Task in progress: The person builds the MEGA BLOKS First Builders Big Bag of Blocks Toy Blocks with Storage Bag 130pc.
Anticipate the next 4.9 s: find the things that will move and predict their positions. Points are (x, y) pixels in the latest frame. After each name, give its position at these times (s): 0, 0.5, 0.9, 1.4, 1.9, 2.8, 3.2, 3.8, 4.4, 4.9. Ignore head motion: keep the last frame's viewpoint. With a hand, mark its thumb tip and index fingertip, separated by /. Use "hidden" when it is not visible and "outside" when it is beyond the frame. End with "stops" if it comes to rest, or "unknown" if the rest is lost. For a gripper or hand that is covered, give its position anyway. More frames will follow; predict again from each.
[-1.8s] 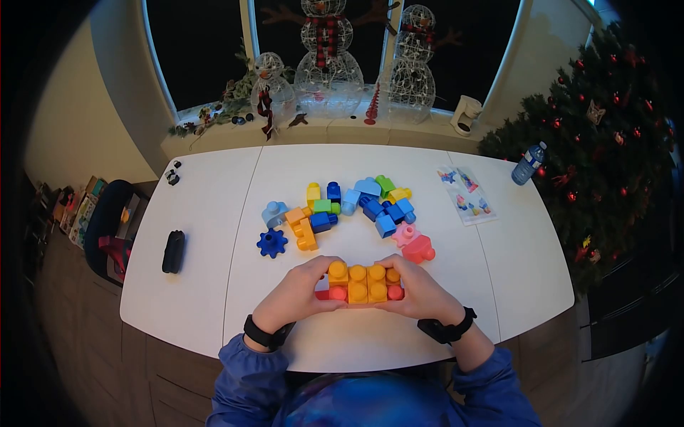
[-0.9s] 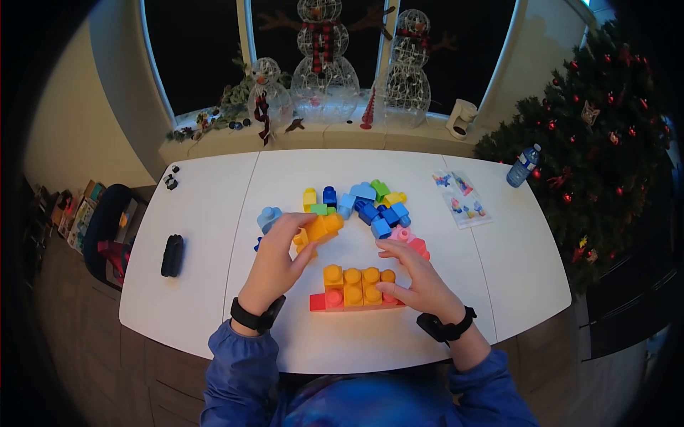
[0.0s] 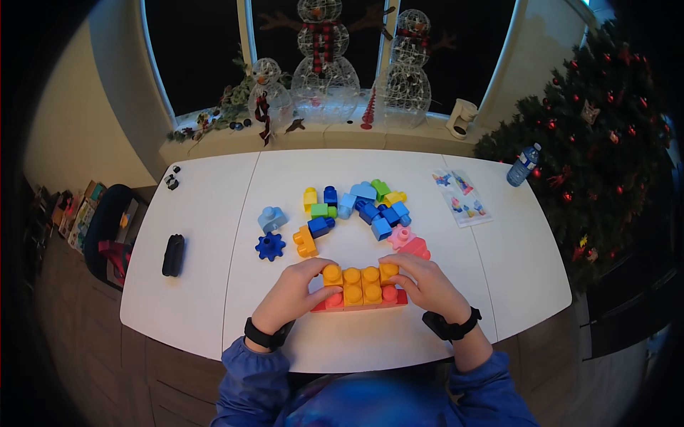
orange two-stud block: (305, 242) (305, 242) (305, 241) (311, 244) (321, 239) (363, 271) stops
left hand: (338, 291)/(334, 265) (336, 292)/(337, 268) (311, 239)/(295, 226) (318, 253)/(307, 226) (324, 256)/(317, 234) (355, 278)/(360, 256) (353, 282)/(358, 258) (345, 308)/(342, 260) (339, 311)/(349, 255) (339, 310)/(350, 255)

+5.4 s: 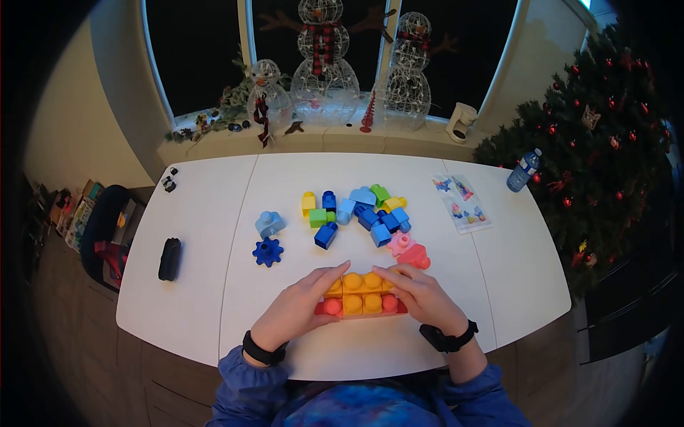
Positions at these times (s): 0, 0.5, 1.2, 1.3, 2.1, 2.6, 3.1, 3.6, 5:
light blue block with axle peg: (269, 223) (269, 223) (326, 289) (335, 299) (343, 301) stops
coral pink block with axle peg: (414, 256) (414, 256) (414, 256) (414, 256) (414, 256) (414, 256) (414, 256) (412, 259) (403, 279)
left hand: (339, 320)/(348, 262) (268, 234)/(258, 212) (314, 301)/(315, 268) (325, 316)/(330, 287) (331, 316)/(341, 299) unknown
right hand: (391, 291)/(374, 267) (409, 284)/(407, 253) (395, 290)/(386, 267) (395, 290)/(386, 268) (396, 278)/(387, 257) (400, 221)/(393, 210) (384, 204)/(378, 193) (412, 249)/(403, 226) (416, 290)/(417, 264)

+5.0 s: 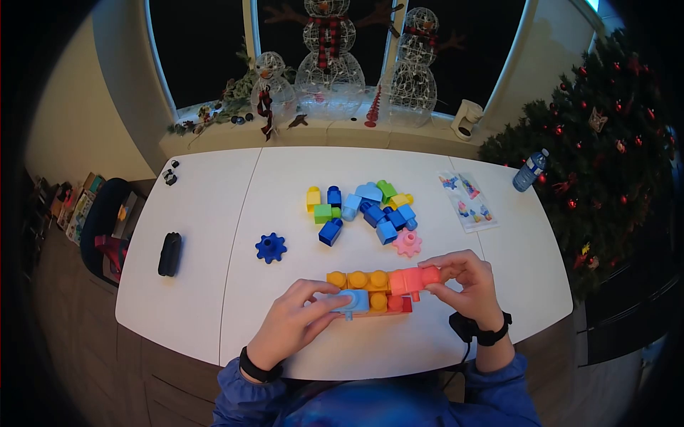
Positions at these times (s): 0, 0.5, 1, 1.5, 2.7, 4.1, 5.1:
coral pink block with axle peg: (413, 281) (388, 298) stops
yellow block: (313, 199) (313, 199) (313, 199) (314, 192) (335, 273) stops
dark blue block: (394, 218) (394, 218) (394, 218) (394, 218) (394, 218) (392, 217) (360, 273)
left hand: (333, 318)/(346, 300) (336, 317)/(349, 300) (332, 307)/(341, 287) (321, 197)/(305, 186) (325, 290)/(331, 261) (344, 316)/(340, 258) (345, 314)/(341, 255)
right hand: (424, 291)/(426, 264) (388, 309)/(392, 295) (390, 309)/(392, 286) (388, 308)/(393, 288) (388, 307)/(392, 288) (399, 217)/(397, 210) (372, 281)/(357, 256)

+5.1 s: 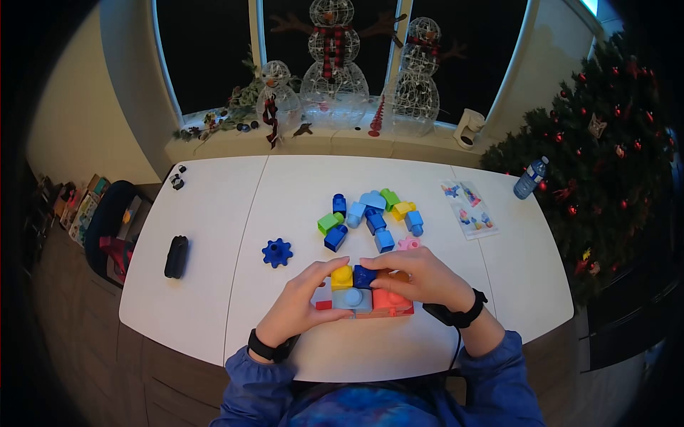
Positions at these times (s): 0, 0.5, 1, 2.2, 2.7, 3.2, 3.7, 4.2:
dark blue block: (375, 220) (374, 220) (379, 216) (385, 274) stops
yellow block: (403, 210) (403, 210) (403, 210) (400, 212) (409, 271) stops
left hand: (349, 316)/(347, 259) (349, 317)/(346, 259) (349, 317)/(346, 260) (349, 315)/(346, 259) (349, 316)/(346, 259) (347, 316)/(347, 260) (337, 223)/(333, 212) (320, 230)/(321, 212)
right hand: (376, 284)/(362, 260) (375, 225)/(380, 215) (383, 229)/(380, 202) (404, 218)/(401, 203) (408, 285)/(405, 263) (405, 284)/(402, 258) stops

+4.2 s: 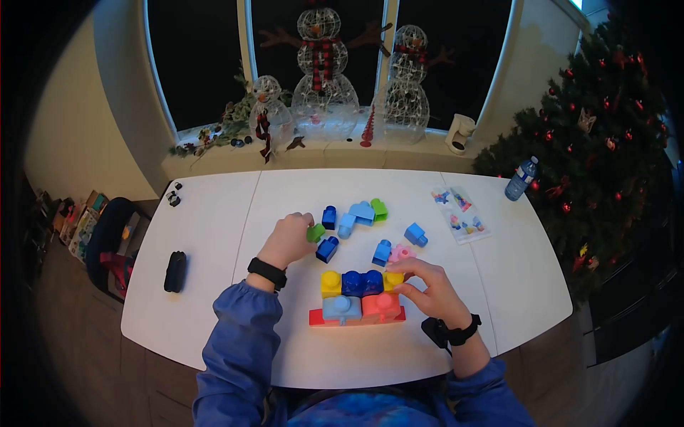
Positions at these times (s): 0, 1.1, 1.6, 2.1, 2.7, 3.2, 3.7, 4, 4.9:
lime green block: (315, 233) (329, 279) stops
dark blue block: (327, 249) (327, 249) (327, 249) (327, 250) (351, 229) (350, 276) stops
dark blue block: (329, 218) (329, 218) (329, 218) (329, 218) (329, 218) (329, 218) (329, 218) (327, 224) (391, 241)
left hand: (312, 242)/(311, 225) (322, 298)/(317, 275) (334, 310)/(322, 266) (342, 316)/(331, 274) stops
right hand: (393, 288)/(387, 268) (391, 289)/(385, 269) (392, 271)/(384, 254) (342, 252)/(328, 241) (362, 236)/(354, 220) (357, 286)/(350, 268) (343, 224)/(328, 211) (339, 226)/(327, 218) (389, 256)/(387, 223)

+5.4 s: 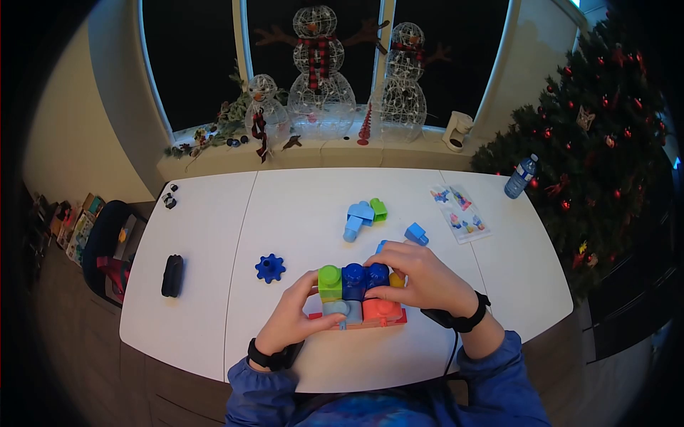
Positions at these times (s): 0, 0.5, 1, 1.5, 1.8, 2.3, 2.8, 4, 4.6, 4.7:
lime green block: (378, 209) (378, 209) (387, 206) (399, 275) stops
medium blue block: (416, 234) (416, 234) (416, 234) (416, 234) (416, 234) (416, 234) (416, 234) (354, 266) stops
right hand: (370, 298)/(371, 269) (376, 209)/(367, 196) (384, 213)/(380, 194) (393, 291)/(392, 260) (392, 292)/(392, 262) (393, 293)/(393, 261) (403, 274)/(402, 239) (357, 284)/(341, 248) (369, 266)/(354, 250) (377, 262)/(362, 246)

